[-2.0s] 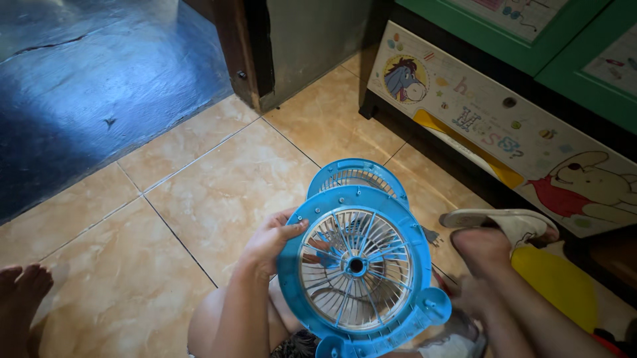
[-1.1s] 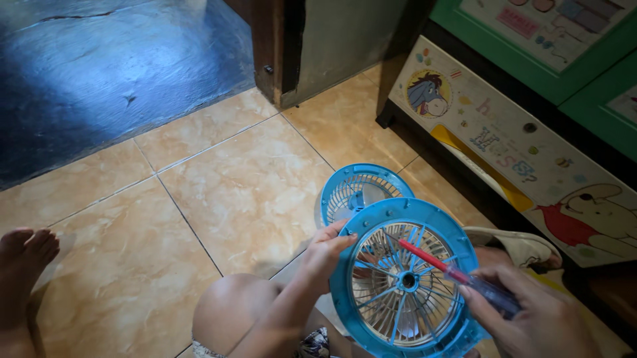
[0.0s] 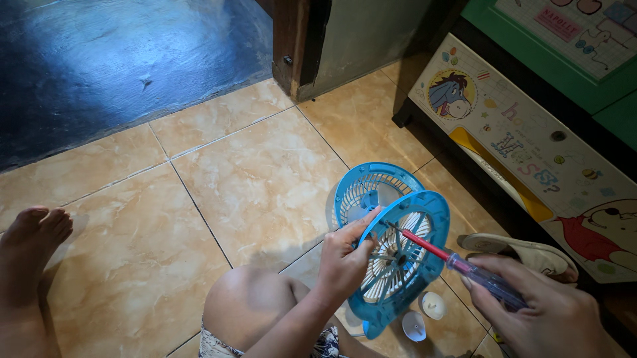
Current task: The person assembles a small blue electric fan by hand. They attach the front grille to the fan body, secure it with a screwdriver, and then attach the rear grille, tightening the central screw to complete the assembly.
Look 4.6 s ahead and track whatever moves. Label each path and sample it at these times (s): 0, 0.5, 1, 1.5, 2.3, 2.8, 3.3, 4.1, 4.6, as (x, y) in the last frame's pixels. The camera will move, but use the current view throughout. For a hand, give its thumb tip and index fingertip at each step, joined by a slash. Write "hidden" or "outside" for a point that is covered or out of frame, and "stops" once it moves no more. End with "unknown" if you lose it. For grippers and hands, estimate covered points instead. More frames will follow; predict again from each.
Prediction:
red screwdriver with clear handle: (453, 262) (455, 262) (453, 261) (443, 245) (455, 253) (455, 259) (449, 237) (458, 251) (451, 257)
right hand: (477, 289)/(484, 260) (480, 293)/(484, 263) (484, 280)/(482, 277) (472, 274)/(463, 260) (477, 274)/(471, 257) (472, 265)/(462, 266) (468, 273)/(460, 233) (463, 278)/(478, 258) (449, 273)/(455, 266)

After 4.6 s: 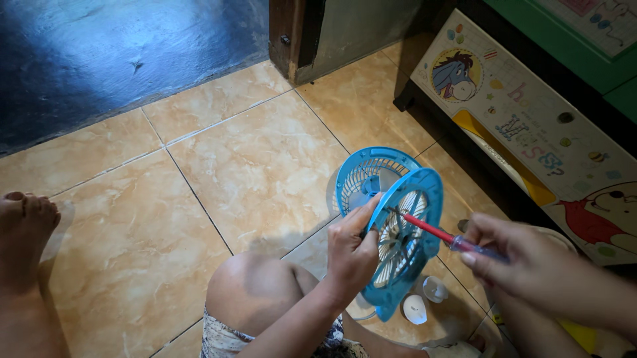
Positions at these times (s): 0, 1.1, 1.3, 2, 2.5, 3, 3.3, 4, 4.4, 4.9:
red screwdriver with clear handle: (456, 242) (461, 228) (461, 245) (457, 233) (450, 228) (459, 244) (460, 234) (459, 229) (452, 255) (453, 233)
left hand: (372, 226)/(381, 193) (370, 225)/(377, 190) (370, 227)/(379, 189) (368, 221)/(375, 188) (361, 222)/(372, 187) (364, 226)/(376, 188) (363, 226)/(373, 189) (364, 229)/(375, 193) (364, 226)/(374, 190) (362, 224)/(368, 187)
right hand: (453, 258)/(460, 250) (488, 249)/(494, 237) (480, 262)/(477, 256) (476, 246)/(470, 235) (480, 254)/(469, 227) (477, 251)/(465, 252) (480, 261)/(477, 232) (481, 254)/(490, 238) (467, 250)/(466, 252) (468, 245)/(462, 239)

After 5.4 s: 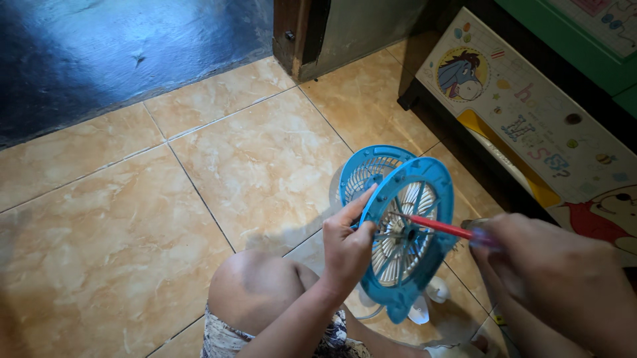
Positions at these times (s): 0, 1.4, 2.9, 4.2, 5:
blue round fan grille with feet: (407, 234) (405, 234) (406, 237) (408, 248) (402, 239)
red screwdriver with clear handle: (472, 236) (459, 256) (476, 248) (463, 233) (460, 235)
left hand: (370, 222)/(373, 185) (371, 232)/(381, 191) (377, 233)/(389, 196) (379, 225)/(385, 192) (377, 221)/(380, 185)
right hand: (485, 253)/(495, 239) (483, 272)/(471, 265) (505, 270)/(486, 252) (477, 237)/(489, 246) (467, 251)/(471, 248)

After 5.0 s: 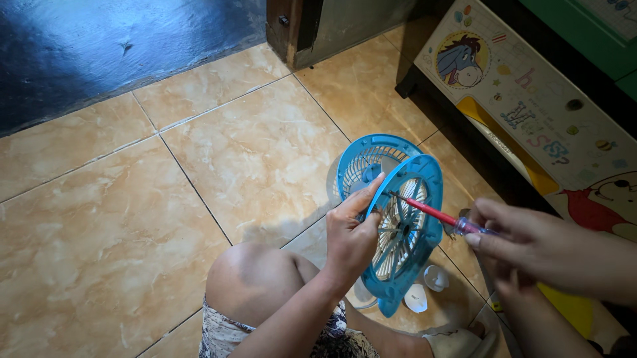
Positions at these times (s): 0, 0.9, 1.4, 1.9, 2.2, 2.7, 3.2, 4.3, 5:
blue round fan grille with feet: (403, 230) (402, 227) (400, 226) (404, 226) (402, 228) (400, 230) (398, 231) (355, 238) (407, 248)
red screwdriver with clear handle: (461, 225) (464, 205) (466, 208) (456, 199) (435, 193) (424, 190) (463, 201) (450, 250) (511, 256)
left hand: (377, 212)/(381, 175) (373, 212)/(377, 173) (375, 212)/(381, 175) (381, 218)/(386, 180) (389, 222)/(394, 185) (384, 219)/(387, 181) (359, 202)/(362, 173) (309, 199)/(319, 190) (340, 218)/(360, 192)
right hand: (469, 240)/(472, 237) (476, 235)/(485, 220) (479, 237)/(474, 222) (428, 211)/(425, 225) (407, 199)/(404, 211) (406, 204)/(410, 197) (437, 209)/(423, 210) (432, 257)/(435, 260) (488, 257)/(482, 250)

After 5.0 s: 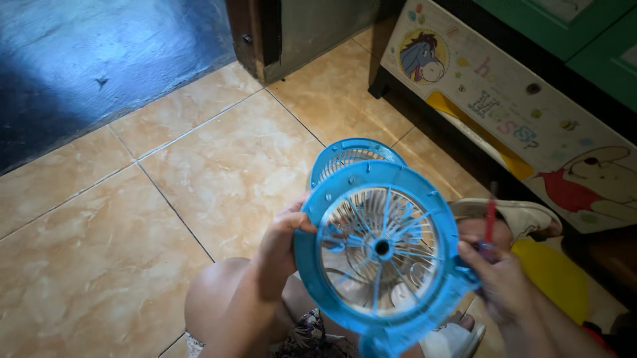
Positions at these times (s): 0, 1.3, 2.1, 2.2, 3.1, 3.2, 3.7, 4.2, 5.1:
blue round fan grille with feet: (380, 248) (378, 242) (372, 241) (369, 241) (367, 236) (367, 239) (366, 231) (369, 229) (361, 230)
red screwdriver with clear handle: (487, 245) (423, 224) (420, 225) (423, 224) (417, 226) (417, 213) (410, 227) (413, 208) (421, 218)
left hand: (306, 225)/(325, 198) (338, 225)/(348, 188) (339, 230)/(347, 185) (342, 233)/(348, 188) (335, 229)/(343, 189) (336, 228)/(344, 189) (333, 228)/(338, 184) (336, 224)/(343, 184) (339, 227)/(346, 185)
right hand: (464, 248)/(460, 241) (439, 242)/(441, 222) (429, 242)/(433, 221) (438, 246)/(442, 223) (428, 232)/(421, 227) (435, 235)/(423, 213) (423, 235)/(432, 236) (427, 232)/(437, 212) (433, 226)/(442, 225)

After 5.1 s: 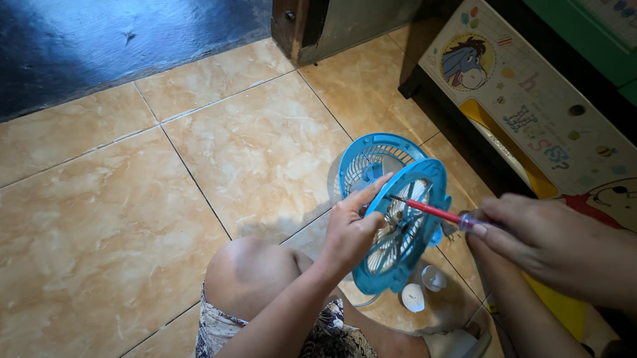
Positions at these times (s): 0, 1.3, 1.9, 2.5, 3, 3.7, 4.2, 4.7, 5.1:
red screwdriver with clear handle: (464, 222) (467, 230) (464, 224) (466, 225) (469, 228) (462, 225) (474, 220) (475, 246) (469, 221)
right hand: (478, 231)/(483, 232) (484, 254)/(490, 245) (475, 247)/(481, 236) (473, 245)/(479, 237) (483, 231)/(474, 240) (477, 251)/(476, 233) (487, 242)/(494, 214) (485, 240)/(470, 246) (476, 243)/(480, 234)

